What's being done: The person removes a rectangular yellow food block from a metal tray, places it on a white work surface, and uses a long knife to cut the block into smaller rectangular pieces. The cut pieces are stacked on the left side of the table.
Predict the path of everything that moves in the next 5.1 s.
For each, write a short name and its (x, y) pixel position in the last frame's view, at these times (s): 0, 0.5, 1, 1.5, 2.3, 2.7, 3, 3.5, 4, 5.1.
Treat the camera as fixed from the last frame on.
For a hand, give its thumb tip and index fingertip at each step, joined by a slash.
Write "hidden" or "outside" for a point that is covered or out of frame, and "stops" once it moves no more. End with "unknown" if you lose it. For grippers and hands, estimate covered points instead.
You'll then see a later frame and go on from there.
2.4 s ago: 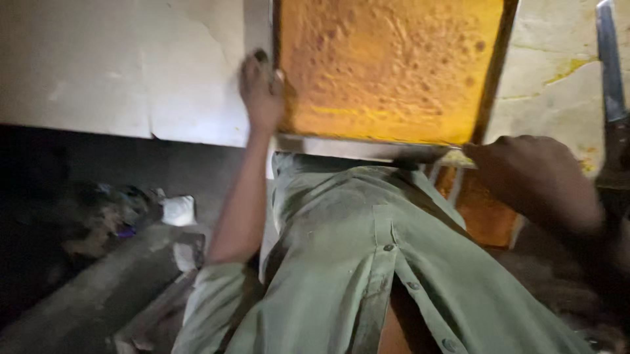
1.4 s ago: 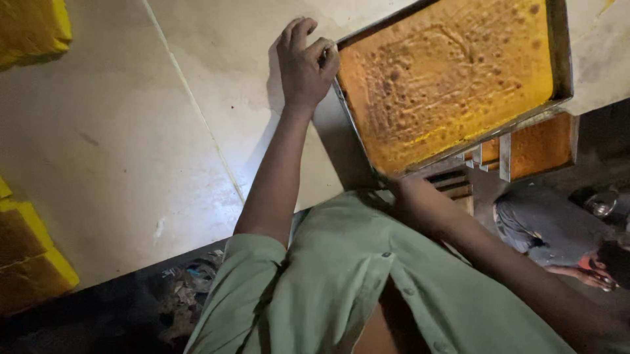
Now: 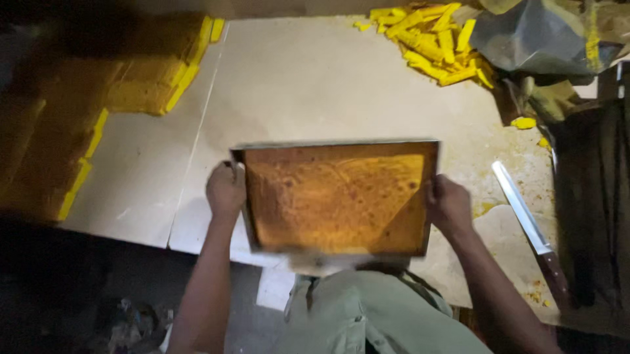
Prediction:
metal baking tray: (337, 202) (309, 196) (313, 198) (315, 200) (522, 214) outside outside hidden hidden hidden
yellow cake slab: (337, 204) hidden hidden hidden (315, 212) (315, 212) (315, 212) (291, 187) (310, 196) (313, 206)
printed paper liner: hidden hidden hidden hidden (313, 209) (313, 209) (313, 209) (283, 181) (289, 179) (296, 186)
left hand: (240, 165)/(236, 178) (206, 225)/(205, 212) (243, 190)/(248, 180) (241, 186)/(250, 177) (334, 204)/(355, 190) (415, 253)/(423, 229) (367, 260)/(368, 243) (290, 216)/(292, 205) (257, 158)/(256, 154) (342, 197)/(353, 171)
right hand: (428, 181)/(435, 184) (399, 240)/(403, 230) (392, 221)/(399, 210) (389, 218)/(403, 210) outside outside outside (522, 220)/(557, 209) (398, 214)/(415, 218) (372, 195)/(367, 192)

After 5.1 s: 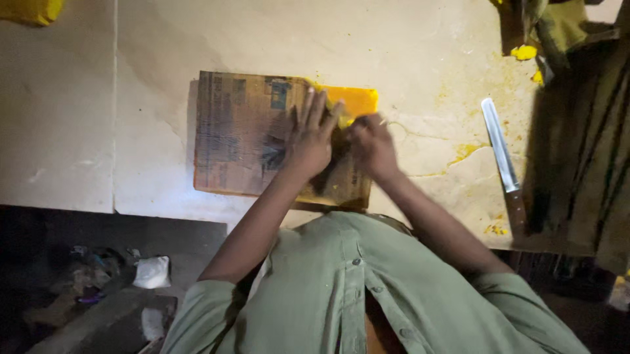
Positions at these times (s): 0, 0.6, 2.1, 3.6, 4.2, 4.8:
printed paper liner: (281, 140) (216, 167) outside hidden hidden hidden
left hand: (322, 137)/(336, 107) (233, 181)/(249, 171) (152, 201)/(144, 174) (144, 93)/(131, 65) (293, 221)/(273, 200) (106, 193)/(126, 171)
right hand: (358, 136)/(353, 133) (368, 181)/(372, 177) (145, 192)/(126, 133) (372, 108)/(389, 98) (396, 165)/(409, 151) (354, 166)/(355, 156)

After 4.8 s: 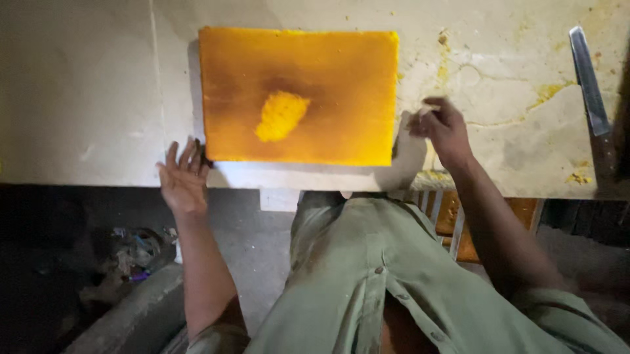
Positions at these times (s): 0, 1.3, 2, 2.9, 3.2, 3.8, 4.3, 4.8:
yellow cake slab: (298, 96) (298, 96) (298, 96) (346, 96) stops
long knife: (594, 103) (594, 103) (594, 103) (594, 103) (593, 101) (469, 87) (353, 64) (355, 62)
left hand: (162, 165)/(176, 142) (504, 142)/(501, 107) (236, 34)/(214, 6) (288, 77)/(273, 46) (258, 156)/(234, 141) (274, 134)/(252, 99) (276, 159)/(259, 106) (327, 163)/(328, 113)
right hand: (421, 115)/(419, 105) (428, 200)/(422, 188) (435, 52)/(456, 23) (443, 78)/(464, 45) (584, 152)/(605, 135) (430, 141)/(444, 129) (343, 112)/(358, 96) (335, 114)/(357, 102)

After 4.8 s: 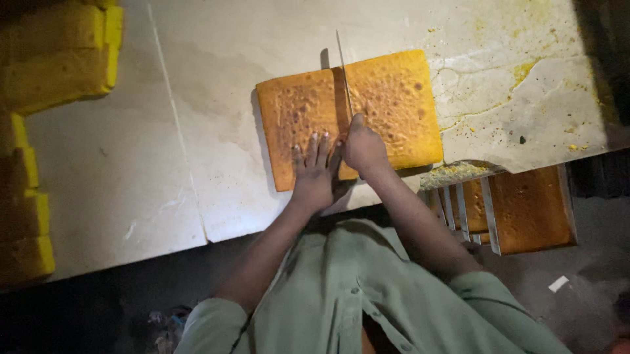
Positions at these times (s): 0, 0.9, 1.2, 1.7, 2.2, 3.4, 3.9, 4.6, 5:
long knife: (348, 93) (366, 167) (370, 189) (305, 93) (300, 88) (394, 103) (392, 79) (403, 132) (403, 177)
left hand: (347, 185)/(337, 141) (352, 177)/(344, 138) (350, 182)/(342, 140) (308, 197)/(287, 156) (307, 196)/(290, 154) (306, 194)/(286, 154) (371, 191)/(370, 142) (388, 169)/(384, 128) (384, 173)/(381, 129)
right hand: (342, 141)/(358, 126) (373, 209)/(381, 181) (376, 214)/(381, 197) (316, 143)/(322, 124) (304, 134)/(318, 112) (395, 149)/(401, 134) (388, 135)/(401, 114) (406, 170)/(408, 150) (404, 197)/(412, 182)

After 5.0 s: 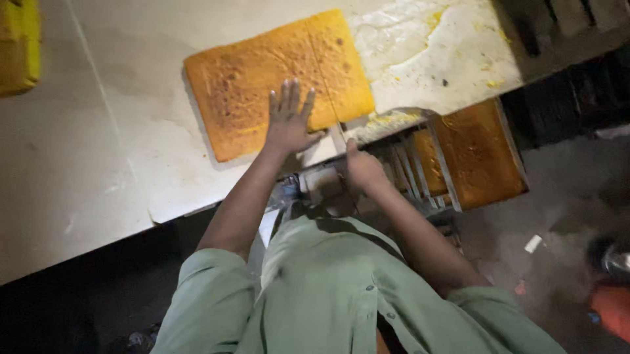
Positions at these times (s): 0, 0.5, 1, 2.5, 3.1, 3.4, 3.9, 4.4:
yellow cake slab: (280, 86) (311, 62) hidden hidden hidden hidden hidden hidden
long knife: (340, 136) (401, 149) (395, 69) (310, 111) (317, 139) (350, 141) (342, 144) (257, 58)
rectangular cake strip: hidden hidden (334, 58) (260, 148) (260, 148) (260, 148) (252, 118) (251, 113)
rectangular cake strip: hidden hidden (384, 38) (396, 58) stops
rectangular cake strip: hidden hidden (434, 15) (440, 33) stops
left hand: (321, 134)/(311, 90) (271, 115)/(250, 81) (322, 44)/(321, 10) (311, 130)/(297, 101) (310, 136)/(294, 104) (323, 160)/(320, 151) (269, 86)/(257, 70) (261, 84)/(252, 59)
right hand: (349, 158)/(354, 143) (368, 190)/(387, 183) (371, 113)/(386, 105) (331, 156)/(334, 142) (339, 192)/(340, 179) (359, 196)/(365, 183) (360, 201)/(368, 172) (266, 119)/(278, 96)

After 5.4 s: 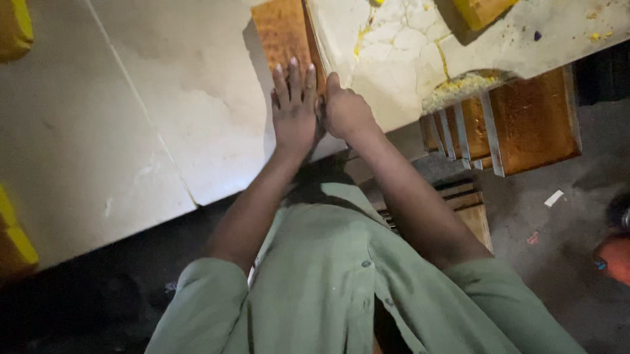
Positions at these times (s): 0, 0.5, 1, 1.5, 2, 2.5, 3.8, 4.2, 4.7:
long knife: (319, 49) (341, 130) (382, 88) (426, 122) (372, 116) (394, 89) (356, 56) (366, 87) (378, 120)
rectangular cake strip: (292, 59) (292, 59) (292, 59) (292, 59) (269, 77) (321, 115) (315, 117) stops
left hand: (317, 101)/(309, 66) (319, 94)/(311, 60) (342, 128)/(344, 102) outside (304, 99)/(284, 50) (349, 135)/(343, 75) (366, 91)/(350, 61) (364, 95)/(349, 66) (360, 100)/(344, 72)
right hand: (325, 106)/(336, 83) (359, 194)/(361, 170) (374, 155)/(383, 137) (395, 175)/(411, 171) (408, 165)/(408, 151) (419, 143)/(428, 136) (387, 140)/(388, 107) (391, 154)/(395, 122) (400, 183)/(403, 149)

